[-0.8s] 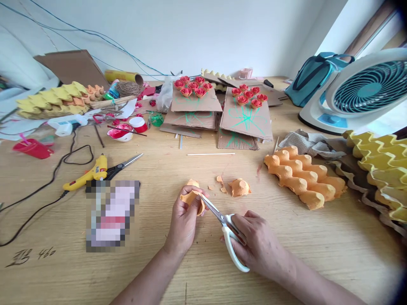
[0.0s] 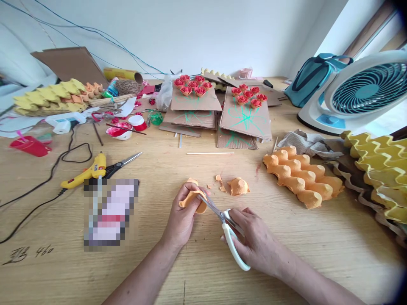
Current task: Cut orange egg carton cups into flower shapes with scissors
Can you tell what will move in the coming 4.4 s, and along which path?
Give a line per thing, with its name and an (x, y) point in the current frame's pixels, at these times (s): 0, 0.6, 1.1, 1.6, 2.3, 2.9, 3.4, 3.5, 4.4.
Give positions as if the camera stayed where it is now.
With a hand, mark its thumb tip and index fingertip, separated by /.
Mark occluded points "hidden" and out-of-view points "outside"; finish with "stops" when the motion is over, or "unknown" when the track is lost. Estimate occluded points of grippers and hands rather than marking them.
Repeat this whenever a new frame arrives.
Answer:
white-handled scissors: (225, 219) (226, 213) (226, 216) (227, 215) (227, 212) (225, 215) (228, 217) (229, 218) (244, 215)
small orange egg carton cup: (194, 201) (202, 208) (200, 208) (198, 205) (198, 206) (199, 210) (199, 210) (199, 210) (221, 215)
left hand: (203, 193)/(197, 195) (206, 199)/(205, 202) (207, 199)/(206, 201) (205, 196)/(204, 199) (204, 197)/(203, 200) (208, 201)/(203, 202) (207, 199)/(204, 202) (206, 200)/(204, 202) (228, 202)/(227, 209)
right hand: (223, 232)/(234, 236) (228, 226)/(235, 226) (227, 227)/(239, 232) (226, 228)/(236, 228) (225, 226)/(235, 223) (226, 228)/(235, 228) (229, 229)/(242, 234) (230, 228)/(242, 233) (246, 231)/(255, 225)

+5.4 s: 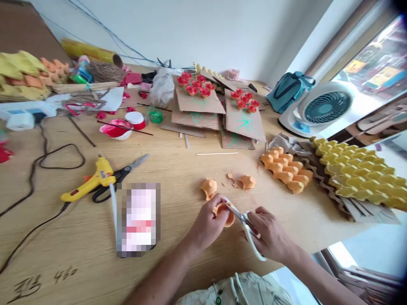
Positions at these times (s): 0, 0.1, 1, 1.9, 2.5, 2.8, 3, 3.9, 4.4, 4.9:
white-handled scissors: (244, 220) (249, 230) (246, 219) (252, 204) (248, 205) (247, 203) (245, 204) (245, 205) (247, 208) (253, 203)
small orange egg carton cup: (225, 214) (226, 224) (229, 216) (240, 207) (233, 207) (231, 204) (230, 206) (236, 207) (236, 209) (233, 205)
left hand: (229, 211)/(231, 214) (230, 217)/(231, 218) (240, 225)/(235, 209) (253, 218)/(242, 206) (248, 216)/(232, 200) (244, 211)/(231, 196) (242, 211)/(231, 196) (239, 208)/(235, 199) (240, 212)/(238, 201) (240, 211)/(229, 197)
right hand: (244, 232)/(254, 238) (247, 235)/(256, 242) (245, 226)/(253, 230) (252, 214)/(261, 217) (249, 213)/(259, 217) (247, 211)/(257, 214) (245, 211)/(255, 214) (246, 214)/(253, 213) (248, 217)/(258, 218) (249, 212)/(261, 213)

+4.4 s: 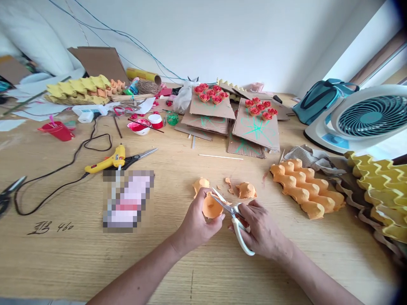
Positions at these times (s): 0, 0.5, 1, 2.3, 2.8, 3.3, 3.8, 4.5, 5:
white-handled scissors: (233, 213) (242, 209) (236, 211) (238, 219) (247, 205) (239, 210) (240, 208) (248, 200) (243, 204)
small orange egg carton cup: (212, 206) (211, 201) (214, 205) (216, 212) (199, 190) (185, 179) stops
larger orange egg carton cup: (202, 185) (202, 185) (202, 185) (202, 185) (202, 185) (202, 185) (203, 185) (214, 196) (216, 192)
left hand: (221, 214)/(218, 199) (220, 212)/(212, 194) (222, 217)/(217, 197) (222, 223)/(223, 206) (204, 197)/(200, 184) (188, 184)/(186, 171) (204, 190)/(210, 179) (211, 187)/(222, 184) (211, 191)/(217, 183)
right hand: (231, 223)/(244, 228) (234, 218)/(248, 223) (234, 221)/(244, 223) (237, 226)/(249, 232) (241, 215)/(253, 222) (242, 217)/(250, 221) (244, 215)/(253, 219) (244, 209)/(252, 214) (239, 218)/(251, 219)

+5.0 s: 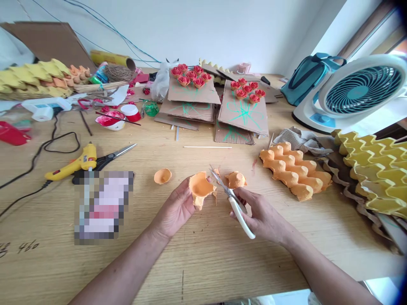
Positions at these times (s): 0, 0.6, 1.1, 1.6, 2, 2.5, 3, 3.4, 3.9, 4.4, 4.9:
white-handled scissors: (231, 197) (232, 195) (230, 197) (227, 203) (227, 203) (225, 199) (225, 206) stops
larger orange egg carton cup: (201, 187) (200, 193) (198, 191) (197, 185) (196, 185) (190, 179) (194, 181) (203, 189) (207, 194) (203, 190) (208, 197)
left hand: (194, 188)/(202, 177) (191, 191)/(205, 180) (189, 190)/(198, 182) (199, 192)/(198, 171) (202, 193)/(192, 171) (200, 191)/(181, 174) (197, 195)/(194, 187) (204, 200)/(206, 196) (205, 205)/(209, 201) (202, 204)/(200, 188) (204, 208)/(207, 192)
right hand: (228, 211)/(240, 211) (229, 207)/(238, 210) (228, 208)/(238, 212) (227, 215)/(234, 219) (230, 216)/(237, 218) (228, 214)/(236, 215) (223, 218)/(233, 223) (220, 218)/(229, 223) (220, 217)/(230, 220) (221, 217)/(233, 223) (218, 220)/(229, 221)

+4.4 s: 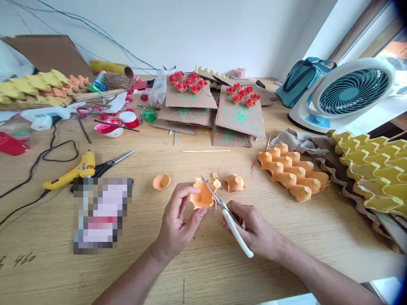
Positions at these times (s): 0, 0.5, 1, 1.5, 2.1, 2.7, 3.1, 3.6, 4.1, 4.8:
white-handled scissors: (225, 209) (224, 210) (222, 209) (219, 214) (221, 215) (220, 215) (221, 216) (223, 216) (227, 208) (230, 201)
larger orange egg carton cup: (202, 195) (207, 201) (202, 196) (195, 199) (192, 195) (198, 204) (196, 199) (195, 199) (195, 197) (197, 194)
left hand: (201, 209)/(199, 193) (203, 213)/(206, 196) (211, 210)/(203, 188) (203, 203)/(196, 191) (201, 203)/(191, 188) (205, 210)/(201, 195) (202, 208)/(199, 191) (202, 207)/(197, 191) (200, 204)/(194, 185) (195, 201)/(199, 184)
right hand: (221, 221)/(233, 227) (218, 225)/(229, 225) (217, 219)/(228, 226) (215, 224)/(226, 231) (220, 222)/(226, 235) (215, 227)/(224, 234) (217, 223)/(225, 236) (228, 216)/(218, 239) (237, 206)/(222, 232) (245, 196)/(225, 219)

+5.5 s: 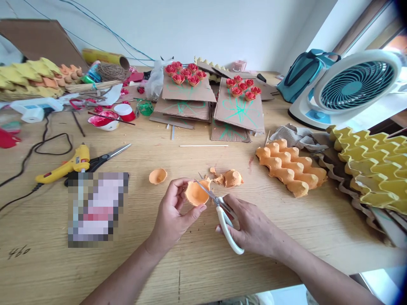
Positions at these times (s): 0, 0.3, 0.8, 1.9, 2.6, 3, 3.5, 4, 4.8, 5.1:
white-handled scissors: (219, 205) (219, 203) (221, 205) (221, 205) (227, 200) (233, 199) (224, 202) (227, 200) (222, 203) (222, 203)
larger orange egg carton cup: (198, 193) (198, 196) (196, 192) (198, 188) (181, 177) (180, 179) (190, 189) (183, 184) (194, 192) (199, 198)
left hand: (204, 204)/(193, 185) (206, 207)/(193, 189) (201, 201)/(193, 185) (194, 193)/(199, 180) (186, 186)/(184, 177) (190, 187)/(186, 173) (202, 198)/(196, 176) (175, 183)/(198, 183) (204, 200)/(192, 188) (205, 206)/(197, 190)
right hand: (218, 225)/(229, 220) (217, 223)/(229, 218) (222, 220)/(234, 221) (218, 215)/(230, 221) (228, 212)/(239, 217) (237, 206)/(246, 211) (223, 215)/(233, 215) (224, 212)/(234, 214) (222, 215)/(232, 216) (221, 216)/(230, 215)

